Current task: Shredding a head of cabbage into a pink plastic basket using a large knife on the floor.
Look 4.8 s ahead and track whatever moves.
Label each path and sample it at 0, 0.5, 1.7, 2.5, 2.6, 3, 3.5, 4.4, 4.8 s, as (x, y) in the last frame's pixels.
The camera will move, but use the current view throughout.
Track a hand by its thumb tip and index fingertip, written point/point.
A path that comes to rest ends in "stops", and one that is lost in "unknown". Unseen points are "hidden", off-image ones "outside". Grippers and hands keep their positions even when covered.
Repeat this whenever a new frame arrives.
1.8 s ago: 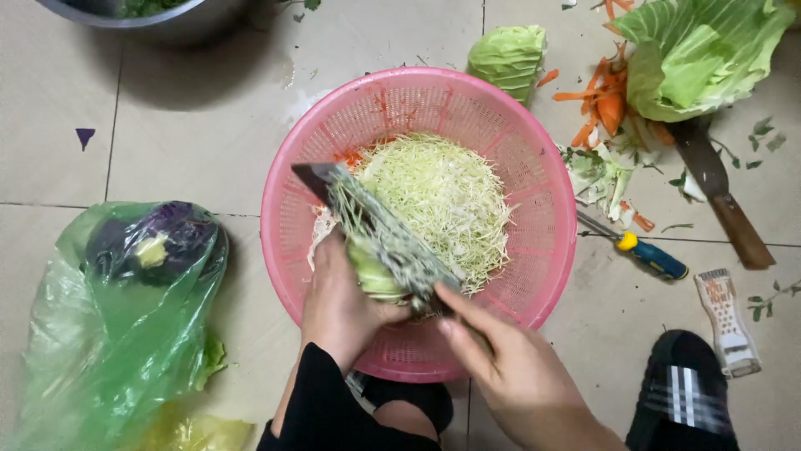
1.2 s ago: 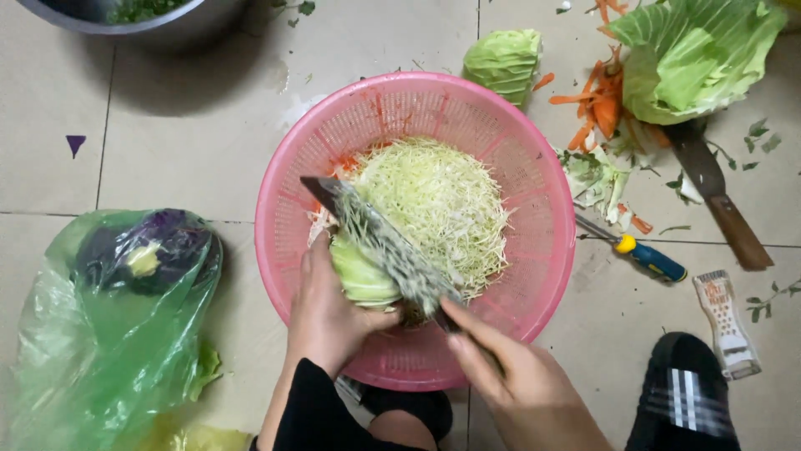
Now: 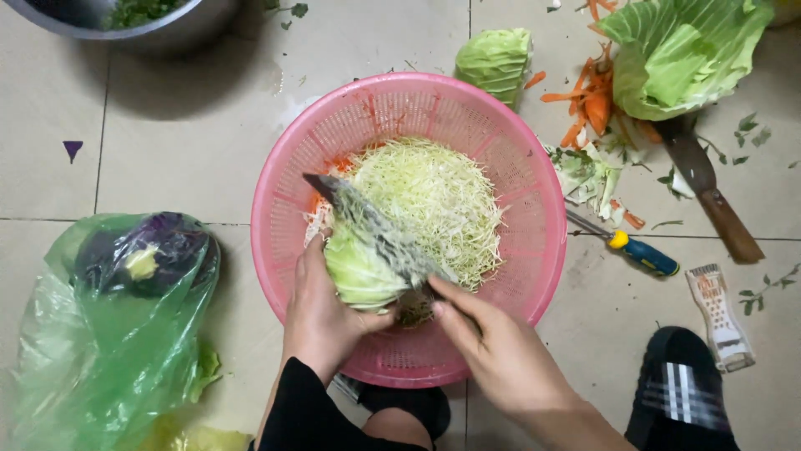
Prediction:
large dark-bladed shredding knife: (387, 243) (384, 243) (365, 239) (370, 272) (363, 243) (382, 236) (387, 252) stops
left hand: (392, 316)/(326, 231) (384, 319)/(317, 232) (386, 316)/(323, 229) (380, 320)/(339, 252) (386, 314)/(321, 230) (392, 310)/(324, 225) (386, 308)/(322, 222) (389, 310)/(319, 223) (381, 307)/(313, 224)
right hand: (439, 316)/(433, 282) (435, 318)/(429, 287) (425, 315)/(420, 283) (443, 378)/(437, 327) (424, 321)/(418, 285) (434, 304)/(431, 276) (459, 347)/(446, 308) (442, 334)/(434, 298) (441, 325)/(437, 294)

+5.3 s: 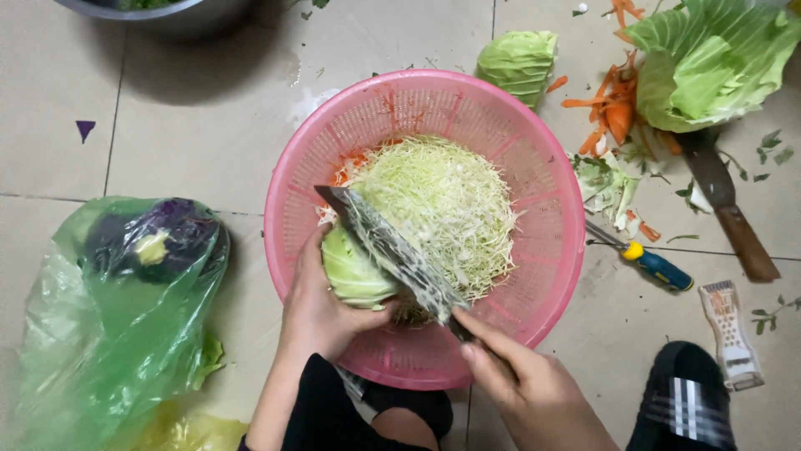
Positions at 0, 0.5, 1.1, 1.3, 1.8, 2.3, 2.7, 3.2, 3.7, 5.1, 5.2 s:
cut half head of green cabbage: (357, 267) (353, 275) (365, 263) (361, 259) (362, 254) (380, 228) (354, 261) (357, 254) (388, 226) (332, 250) (305, 249)
large dark-bladed shredding knife: (399, 261) (377, 261) (396, 242) (395, 239) (397, 219) (395, 299) (380, 253) (405, 253) (383, 287) (487, 203) (498, 197)
left hand: (391, 315)/(323, 225) (389, 320)/(328, 230) (388, 316)/(326, 225) (384, 315)/(323, 224) (387, 318)/(320, 227) (388, 303)/(332, 217) (387, 306)/(336, 217) (379, 303)/(325, 216) (391, 302)/(343, 223) (337, 320)/(280, 234) (300, 320)/(263, 242)
right hand: (473, 365)/(463, 329) (438, 360)/(435, 317) (442, 311)/(439, 279) (437, 309)/(437, 279) (443, 277)/(433, 259) (488, 413)/(472, 359) (445, 345)/(435, 305) (464, 338)/(455, 303) (462, 394)/(453, 346) (536, 272)/(510, 260) (532, 264)/(507, 266)

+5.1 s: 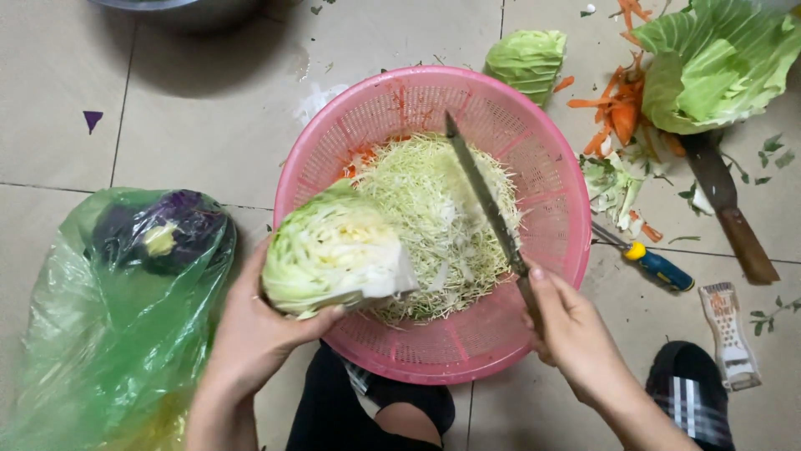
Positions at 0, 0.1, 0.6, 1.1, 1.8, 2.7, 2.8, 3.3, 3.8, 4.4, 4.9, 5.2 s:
cut half head of green cabbage: (335, 253) (309, 252) (376, 234) (389, 238) (379, 254) (381, 243) (377, 245) (378, 246) (391, 214) (385, 237) (379, 242) (371, 247)
large dark-bladed shredding knife: (489, 207) (500, 200) (469, 232) (419, 266) (396, 232) (389, 212) (393, 225) (400, 259) (400, 271) (400, 213) (407, 228) (389, 226)
left hand: (340, 323)/(284, 236) (304, 322)/(267, 244) (396, 285)/(330, 201) (416, 292)/(364, 198) (407, 292)/(359, 211) (403, 297)/(344, 201) (406, 296)/(345, 202) (398, 290)/(360, 214) (395, 297)/(360, 217) (401, 289)/(354, 196) (396, 299)/(360, 207) (396, 294)/(362, 226)
right hand: (538, 275)/(512, 263) (534, 267)/(509, 269) (519, 307)/(492, 309) (497, 387)/(488, 336) (451, 330)/(447, 288) (438, 296)/(435, 263) (449, 316)/(441, 277) (467, 374)/(462, 323) (469, 393)/(464, 335) (447, 284)/(444, 259) (456, 307)/(451, 279) (439, 312)/(432, 278)

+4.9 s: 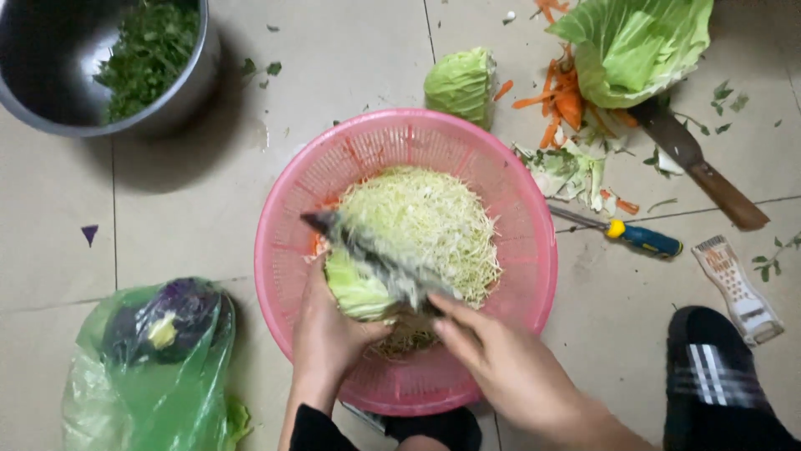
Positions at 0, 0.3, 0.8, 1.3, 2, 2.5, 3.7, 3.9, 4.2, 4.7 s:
cut half head of green cabbage: (359, 283) (355, 288) (360, 284) (367, 263) (366, 283) (274, 290) (369, 272) (369, 268) (365, 267) (360, 275)
large dark-bladed shredding knife: (382, 264) (362, 267) (361, 251) (376, 307) (391, 259) (454, 242) (381, 255) (393, 248) (418, 278) (393, 283)
left hand: (387, 335)/(334, 253) (389, 328)/(342, 270) (389, 327)/(329, 257) (385, 335)/(335, 259) (387, 342)/(323, 260) (299, 372)/(243, 297) (406, 319)/(335, 237) (402, 316)/(332, 234) (400, 314)/(332, 233) (395, 321)/(321, 241)
right hand: (442, 331)/(437, 303) (426, 340)/(417, 306) (415, 311)/(411, 284) (456, 405)/(445, 353) (440, 320)/(436, 295) (494, 308)/(476, 307) (451, 344)/(439, 305) (455, 328)/(449, 293) (494, 380)/(480, 335) (469, 380)/(459, 337)

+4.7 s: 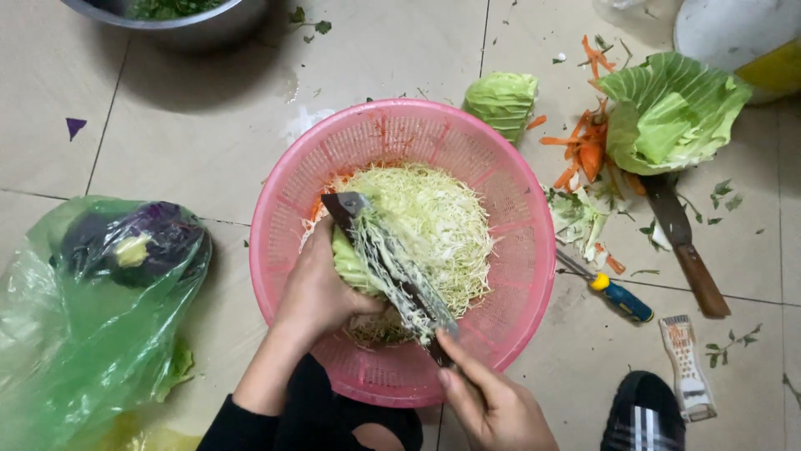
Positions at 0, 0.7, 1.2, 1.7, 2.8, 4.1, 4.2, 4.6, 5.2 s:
cut half head of green cabbage: (357, 261) (365, 254) (361, 252) (373, 240) (368, 243) (390, 235) (376, 251) (372, 261) (377, 262)
large dark-bladed shredding knife: (394, 276) (376, 262) (383, 235) (416, 237) (415, 257) (399, 299) (388, 275) (396, 247) (409, 255)
left hand: (379, 314)/(327, 217) (389, 303)/(341, 212) (381, 304)/(339, 217) (384, 297)/(334, 207) (395, 303)/(312, 189) (405, 303)/(357, 222) (404, 304)/(357, 222) (401, 305)/(356, 227) (391, 316)/(351, 230)
right hand: (445, 388)/(444, 345) (435, 377)/(431, 324) (427, 320)/(426, 288) (459, 307)/(446, 287) (474, 347)/(460, 323) (470, 417)/(469, 364) (449, 391)/(447, 339) (450, 344)/(443, 307) (458, 352)/(451, 319)

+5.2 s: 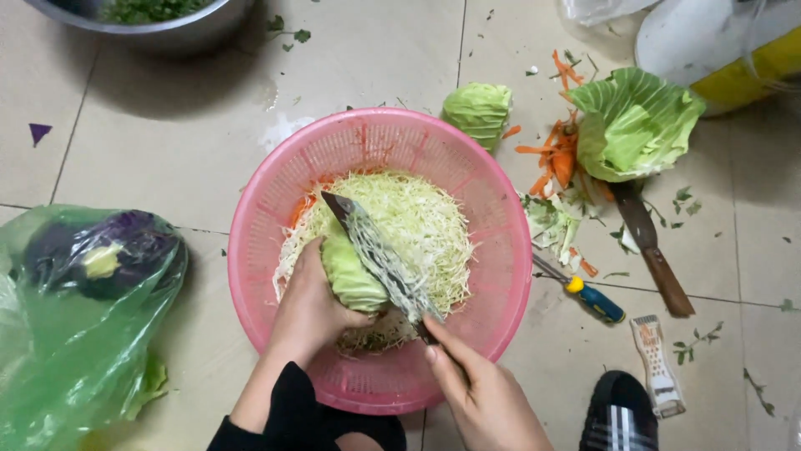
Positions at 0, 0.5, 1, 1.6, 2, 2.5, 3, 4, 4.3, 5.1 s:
cut half head of green cabbage: (354, 272) (356, 267) (360, 261) (352, 274) (349, 274) (345, 269) (357, 291) (372, 276) (349, 282) (349, 246)
large dark-bladed shredding knife: (386, 266) (396, 268) (378, 299) (375, 268) (372, 256) (384, 244) (429, 261) (435, 261) (466, 244) (458, 256)
left hand: (368, 327)/(328, 240) (368, 324)/(326, 240) (352, 298)/(336, 243) (369, 322)/(323, 231) (360, 328)/(318, 235) (336, 331)/(308, 240) (335, 335)/(325, 261) (391, 324)/(337, 221) (357, 334)/(327, 257) (377, 305)/(305, 204)
right hand: (434, 363)/(427, 329) (443, 358)/(435, 332) (446, 422)/(439, 372) (426, 366)/(424, 329) (417, 338)/(412, 308) (426, 320)/(421, 295) (470, 339)/(454, 324) (470, 356)/(453, 328) (494, 332)/(477, 313) (491, 340)/(474, 322)

